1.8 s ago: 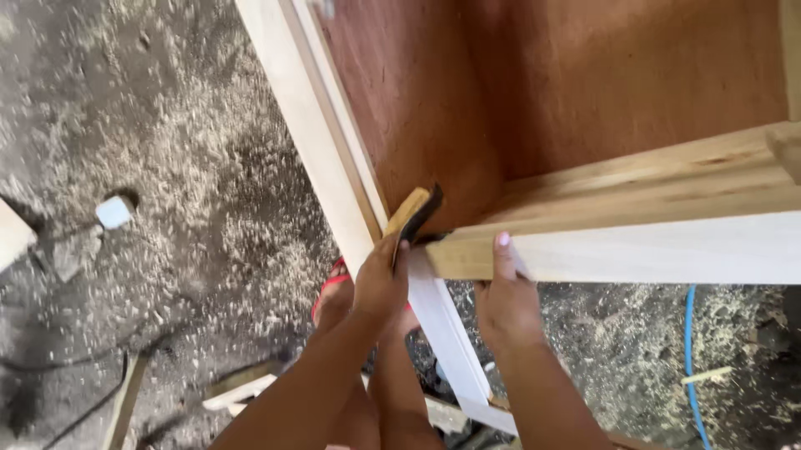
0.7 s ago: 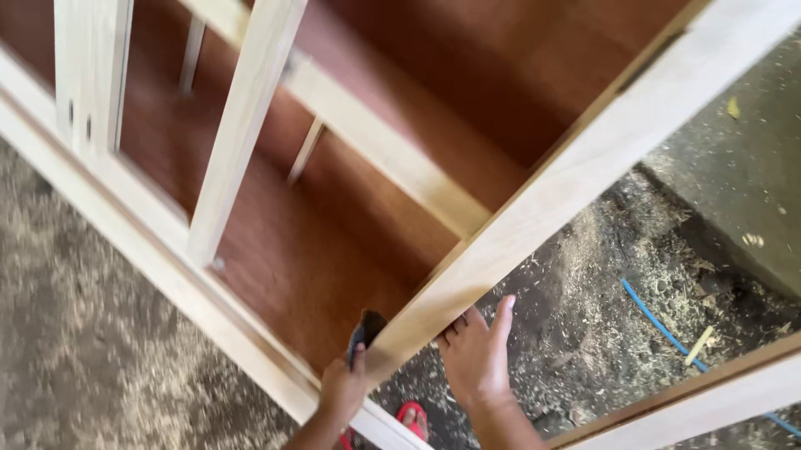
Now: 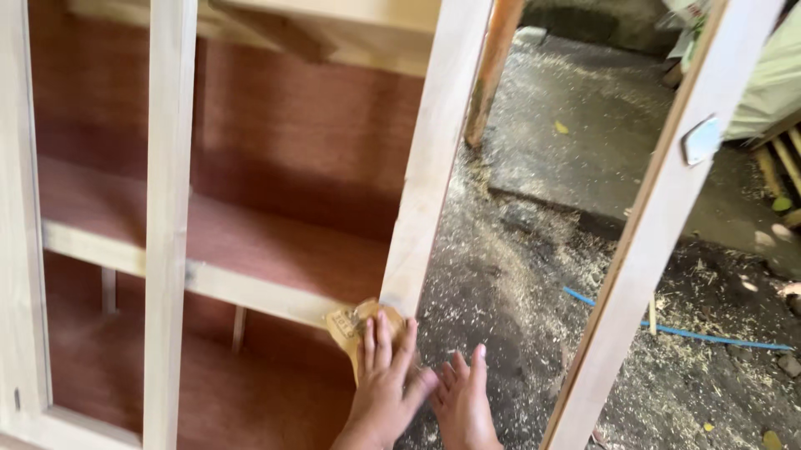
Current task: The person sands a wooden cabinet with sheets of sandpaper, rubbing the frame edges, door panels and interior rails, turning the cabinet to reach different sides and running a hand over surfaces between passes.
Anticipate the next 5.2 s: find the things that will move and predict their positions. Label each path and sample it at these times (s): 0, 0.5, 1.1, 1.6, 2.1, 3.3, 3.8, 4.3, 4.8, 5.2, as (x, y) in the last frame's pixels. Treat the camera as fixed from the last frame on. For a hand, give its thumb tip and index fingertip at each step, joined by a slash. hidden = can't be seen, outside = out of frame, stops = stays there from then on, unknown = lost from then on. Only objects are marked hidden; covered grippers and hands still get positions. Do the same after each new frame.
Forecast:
folded yellow-backed sandpaper sheet: (363, 331) (399, 260) (393, 266) (432, 69) (376, 367) outside (380, 357) (426, 116) (429, 104) (410, 247)
left hand: (412, 379)/(395, 335) (422, 272)/(388, 227) (411, 263)/(384, 224) (451, 102)/(423, 47) (390, 349)/(355, 311) outside (409, 374)/(384, 346) (447, 148)/(424, 96) (451, 136)/(426, 79) (425, 270)/(405, 235)
right hand: (484, 354)/(454, 357) (465, 321)/(452, 330) (469, 216)/(450, 208) (452, 224)/(430, 218) (464, 277)/(447, 277) (433, 378)/(419, 369) (435, 347)/(417, 336) (480, 227)/(468, 214) (474, 232)/(466, 222) (452, 313)/(424, 301)

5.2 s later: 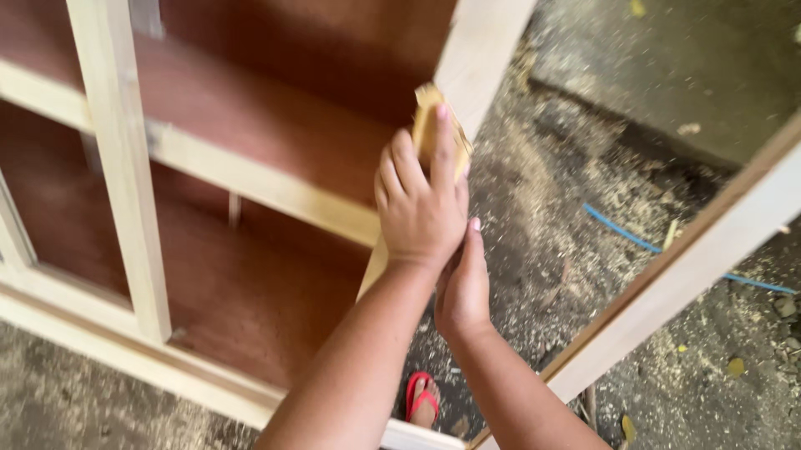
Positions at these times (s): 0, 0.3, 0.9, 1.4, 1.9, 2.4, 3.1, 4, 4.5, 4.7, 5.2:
folded yellow-backed sandpaper sheet: (441, 130) (396, 261) (349, 386) (388, 287) (381, 298) (469, 65) outside outside (438, 91) (426, 112) (536, 178)
left hand: (455, 165)/(438, 110) (403, 271)/(393, 243) (368, 395)/(347, 382) (398, 313)/(382, 296) (393, 317)/(391, 296) (482, 114)/(489, 37) (487, 0)/outside outside (448, 133)/(429, 44) (427, 155)/(411, 65) (538, 212)/(529, 154)
right hand: (477, 222)/(444, 202) (433, 292)/(406, 275) (396, 382)/(384, 371) (438, 341)/(410, 312) (470, 282)/(452, 252) (507, 182)/(468, 155) (526, 51)/(494, 29) (580, 44)/(544, 41) (584, 133)/(550, 121) (574, 193)/(557, 177) (715, 314)/(685, 287)

